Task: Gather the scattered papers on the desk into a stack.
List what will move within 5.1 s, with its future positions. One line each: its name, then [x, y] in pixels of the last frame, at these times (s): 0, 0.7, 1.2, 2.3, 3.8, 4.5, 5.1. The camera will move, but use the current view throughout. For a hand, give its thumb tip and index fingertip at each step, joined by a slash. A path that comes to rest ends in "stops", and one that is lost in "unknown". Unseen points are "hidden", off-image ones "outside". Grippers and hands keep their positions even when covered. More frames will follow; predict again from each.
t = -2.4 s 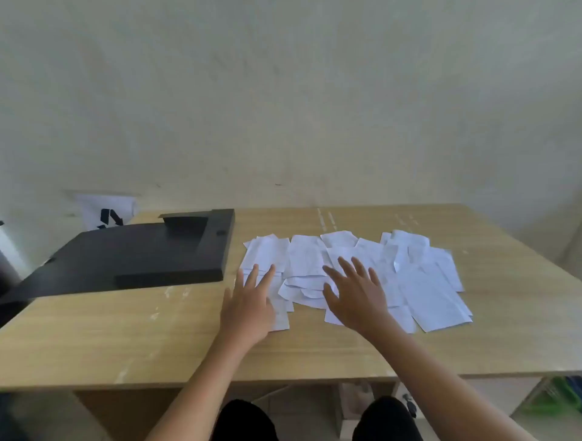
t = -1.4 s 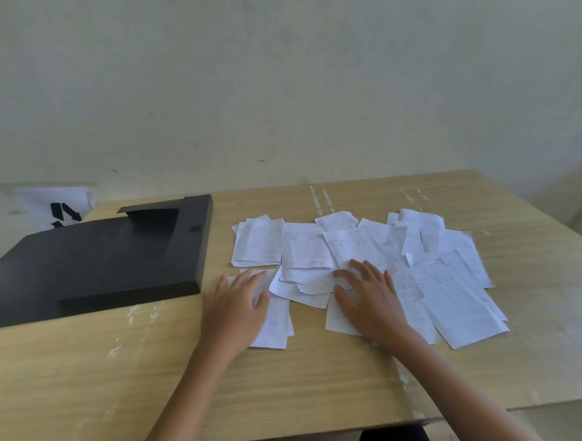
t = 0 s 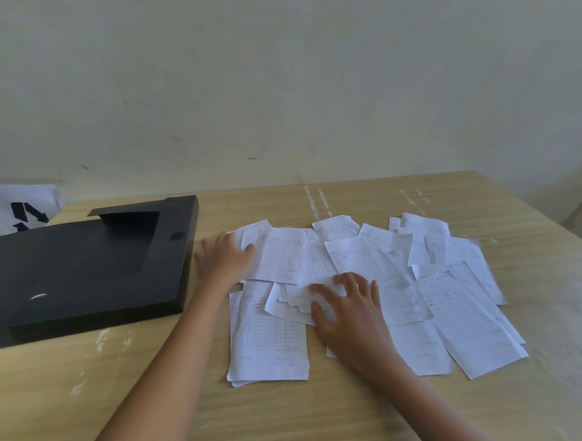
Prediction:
pile of white paper receipts: [364, 291] [368, 299] [368, 288] [380, 292] [376, 284] [378, 289] [390, 303]
left hand: [248, 245]/[236, 256] [262, 290]/[249, 254] [292, 309]/[272, 274] [337, 286]/[321, 273] [334, 266]/[314, 261] [343, 247]/[328, 233] [369, 245]/[348, 232]
right hand: [315, 305]/[311, 287] [327, 293]/[317, 286] [385, 254]/[359, 301] [389, 323]/[392, 312] [460, 272]/[461, 259] [452, 239]/[441, 225] [434, 225]/[426, 230]

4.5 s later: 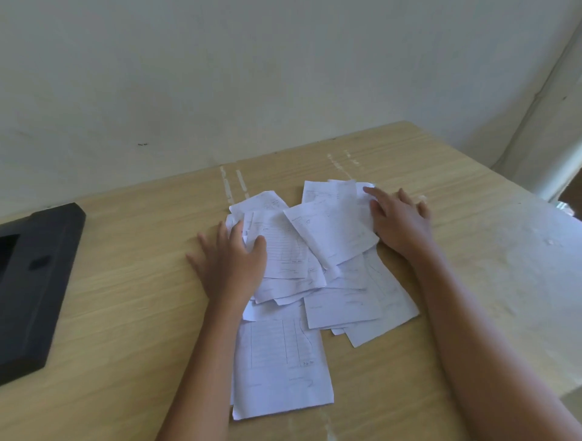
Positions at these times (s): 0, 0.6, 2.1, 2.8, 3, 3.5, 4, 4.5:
pile of white paper receipts: [309, 273] [321, 286] [335, 303] [335, 315] [334, 325] [338, 309] [335, 293] [332, 279]
left hand: [257, 236]/[243, 221] [284, 229]/[263, 216] [298, 238]/[269, 215] [296, 256]/[272, 225] [324, 385]/[295, 277] [347, 370]/[315, 291] [322, 362]/[261, 290] [306, 330]/[259, 288]
right hand: [378, 204]/[367, 189] [355, 192]/[350, 198] [363, 229]/[376, 222] [384, 254]/[381, 252] [391, 296]/[389, 273] [388, 301]/[393, 267] [382, 332]/[381, 295] [390, 325]/[382, 285]

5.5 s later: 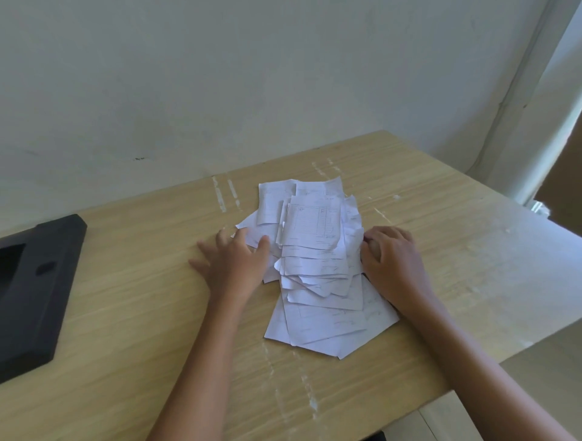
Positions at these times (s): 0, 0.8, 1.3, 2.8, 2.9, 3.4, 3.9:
pile of white paper receipts: [311, 259] [315, 260] [317, 263] [313, 270] [314, 270] [316, 277] [317, 276]
left hand: [264, 238]/[247, 231] [260, 230]/[238, 223] [295, 195]/[278, 186] [323, 198]/[317, 190] [323, 196]/[315, 192] [316, 193]/[322, 193] [348, 206]/[327, 189]
right hand: [368, 247]/[364, 253] [368, 241]/[364, 229] [352, 244]/[362, 229] [323, 278]/[339, 228] [324, 276]/[338, 229] [341, 242]/[363, 224] [371, 242]/[374, 231]

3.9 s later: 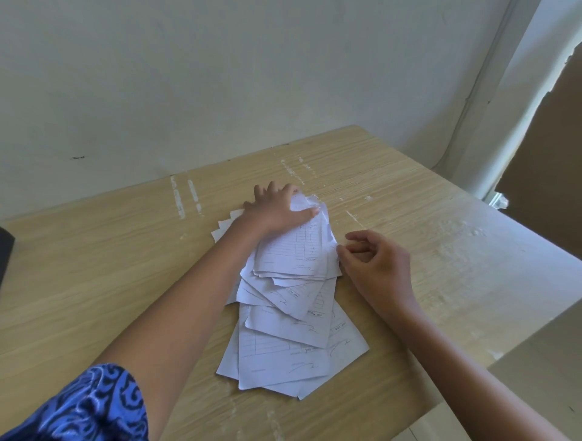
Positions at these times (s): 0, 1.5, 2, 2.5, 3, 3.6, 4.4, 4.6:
pile of white paper receipts: [286, 286] [277, 293] [283, 292] stops
left hand: [319, 209]/[297, 190] [263, 279]/[241, 251] [264, 280]/[239, 256] [253, 281]/[238, 264] [249, 287]/[247, 251] [264, 282]/[235, 253] [263, 274]/[243, 250] [257, 266]/[221, 252]
right hand: [343, 250]/[345, 238] [317, 319]/[314, 302] [337, 259]/[333, 265] [331, 292]/[335, 304] [325, 266]/[321, 269] [335, 268]/[338, 298] [326, 243]/[321, 261] [332, 244]/[323, 263]

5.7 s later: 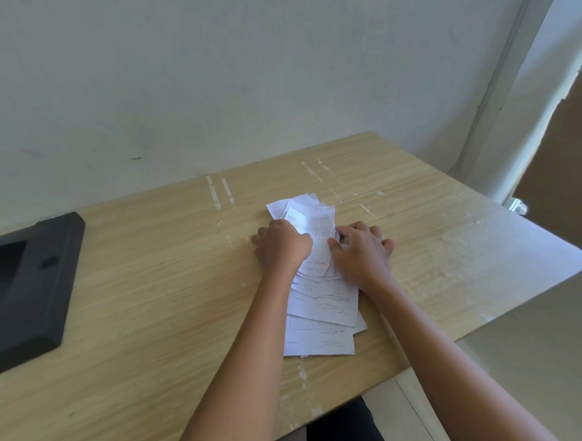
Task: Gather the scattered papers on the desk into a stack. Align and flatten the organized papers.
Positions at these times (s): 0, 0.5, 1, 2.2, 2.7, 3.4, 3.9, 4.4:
pile of white paper receipts: [316, 273] [315, 269] [310, 263] [290, 253] [276, 245] [243, 193] [191, 188] [188, 197]
left hand: [300, 238]/[280, 235] [297, 227]/[277, 216] [296, 223]/[281, 221] [283, 245]/[276, 233] [267, 249]/[258, 235] [237, 226]/[225, 206] [191, 217]/[175, 201] [193, 228]/[184, 214]
right hand: [332, 236]/[333, 230] [332, 235]/[332, 231] [327, 235]/[332, 225] [300, 324]/[321, 250] [334, 249]/[324, 252] [302, 206]/[275, 199] [225, 199]/[219, 189] [227, 194]/[232, 174]

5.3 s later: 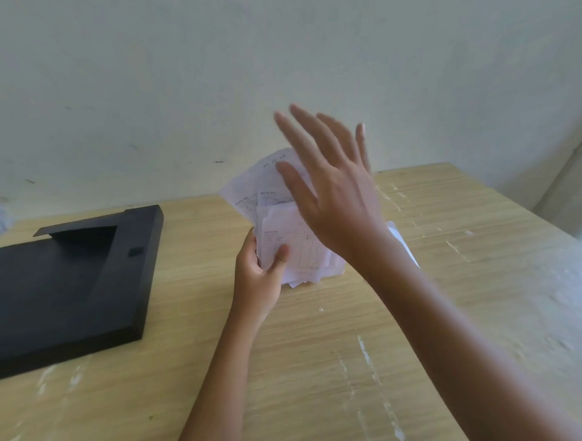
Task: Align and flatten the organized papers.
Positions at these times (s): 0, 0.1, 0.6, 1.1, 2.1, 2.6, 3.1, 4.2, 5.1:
pile of white paper receipts: [284, 223] [283, 223] [285, 230] [288, 238] [300, 254] [288, 250] [288, 239] [299, 231] [292, 234]
thin bunch of white paper slips: [399, 239] [399, 239] [399, 239] [399, 239] [375, 249] [375, 217] [306, 246] hidden hidden
left hand: [288, 243]/[281, 231] [286, 243]/[279, 230] [284, 244]/[276, 229] [286, 245]/[279, 237] [289, 251]/[284, 250] [279, 249]/[273, 245] [273, 236]/[278, 234] [285, 248]/[283, 242] [282, 246]/[265, 226]
right hand: [286, 162]/[284, 118] [277, 162]/[271, 135] [276, 165]/[267, 152] [290, 196]/[280, 199] [383, 251]/[399, 246] [380, 224]/[393, 213] [312, 252]/[322, 240] [310, 238]/[314, 230] [304, 246]/[310, 232]

